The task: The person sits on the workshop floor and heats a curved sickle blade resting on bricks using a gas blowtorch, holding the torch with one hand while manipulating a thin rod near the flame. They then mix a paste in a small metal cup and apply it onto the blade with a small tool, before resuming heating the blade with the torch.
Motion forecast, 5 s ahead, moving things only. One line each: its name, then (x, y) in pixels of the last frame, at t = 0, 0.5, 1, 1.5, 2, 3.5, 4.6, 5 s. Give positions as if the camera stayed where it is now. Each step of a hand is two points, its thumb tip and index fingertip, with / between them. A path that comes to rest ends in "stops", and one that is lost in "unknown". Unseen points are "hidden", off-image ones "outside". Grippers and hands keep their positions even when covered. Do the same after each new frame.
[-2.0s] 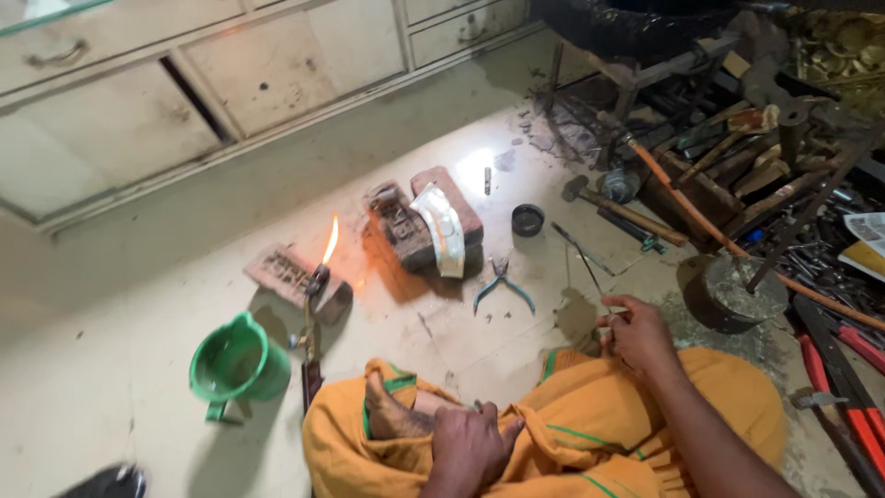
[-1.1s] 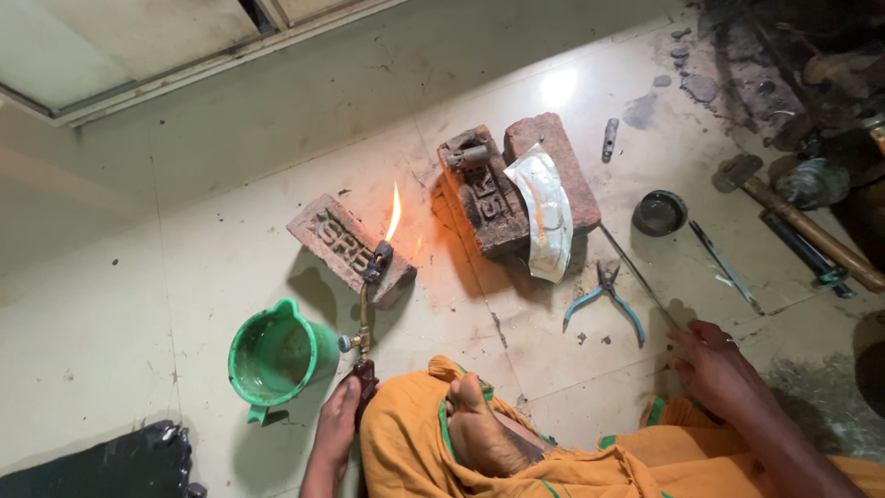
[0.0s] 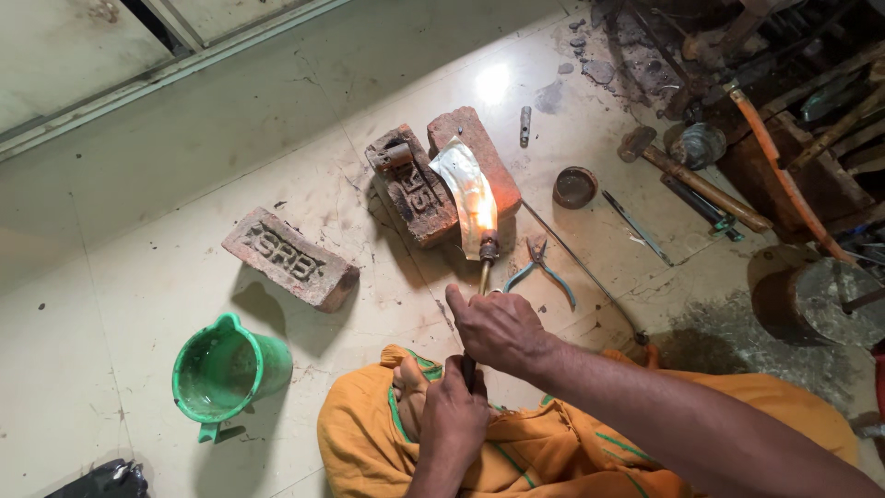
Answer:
brass gas blowtorch: (480, 300) (479, 299) (480, 303) (478, 307) (476, 318) stops
thin metal rod with looped end: (586, 270) (586, 270) (586, 270) (586, 270) (586, 270) (606, 250) (595, 272) (591, 279)
left hand: (480, 368)/(469, 366) (477, 371)/(466, 367) (479, 389)/(458, 364) (475, 398)/(457, 373) (478, 389)/(458, 368) stops
right hand: (468, 318)/(466, 300) (461, 327)/(454, 301) (466, 337)/(451, 307) (447, 340)/(447, 305) (547, 300)/(550, 285) (636, 314)/(623, 298) (521, 334)/(528, 297) (617, 342)/(616, 303)

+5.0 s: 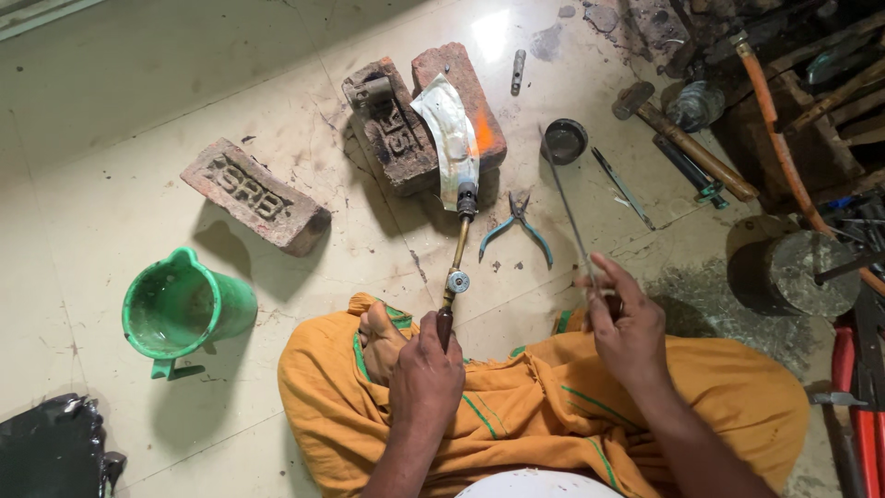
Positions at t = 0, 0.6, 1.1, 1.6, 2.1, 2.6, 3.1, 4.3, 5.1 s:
thin metal rod with looped end: (575, 232) (553, 341) (554, 335) (554, 335) (554, 335) (554, 335) (554, 335) (554, 335) (584, 298)
blue-handled pliers: (517, 224) (517, 224) (516, 219) (584, 222) (578, 232) stops
right hand: (595, 298)/(597, 259) (562, 373)/(558, 346) (536, 253)/(548, 243) (611, 259)/(619, 245) (537, 262)/(539, 243) (445, 312)/(444, 276) (451, 308)/(440, 284) (447, 316)/(442, 283) (581, 304)/(579, 282)

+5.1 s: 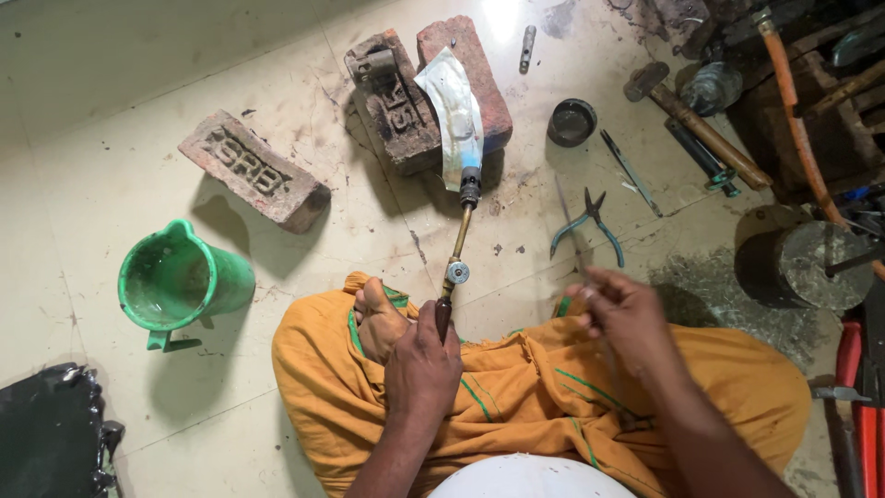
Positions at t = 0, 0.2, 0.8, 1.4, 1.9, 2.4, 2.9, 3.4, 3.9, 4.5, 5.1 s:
thin metal rod with looped end: (589, 284) (615, 211) (593, 192) (584, 203) stops
right hand: (585, 290)/(585, 268) (629, 244)/(623, 213) (595, 200)/(589, 185) (588, 211)/(582, 196) stops

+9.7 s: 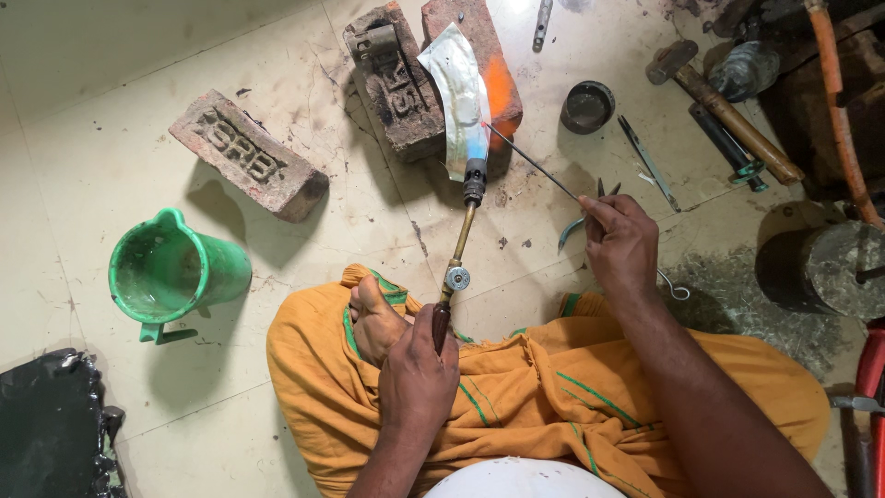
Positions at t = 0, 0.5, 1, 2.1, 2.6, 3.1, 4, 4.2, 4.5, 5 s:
thin metal rod with looped end: (588, 208) (590, 206) (589, 203) (602, 198) (600, 199) (599, 198) (601, 196) (602, 197) (601, 198) (595, 200)
right hand: (587, 213)/(581, 198) (589, 212)/(583, 195) (589, 216)/(588, 195) (614, 211)/(607, 197) (612, 212)/(603, 197) (611, 213)/(603, 198) (614, 212)/(607, 196) (617, 213)/(609, 196) (614, 213)/(606, 196) (606, 216)/(599, 199)

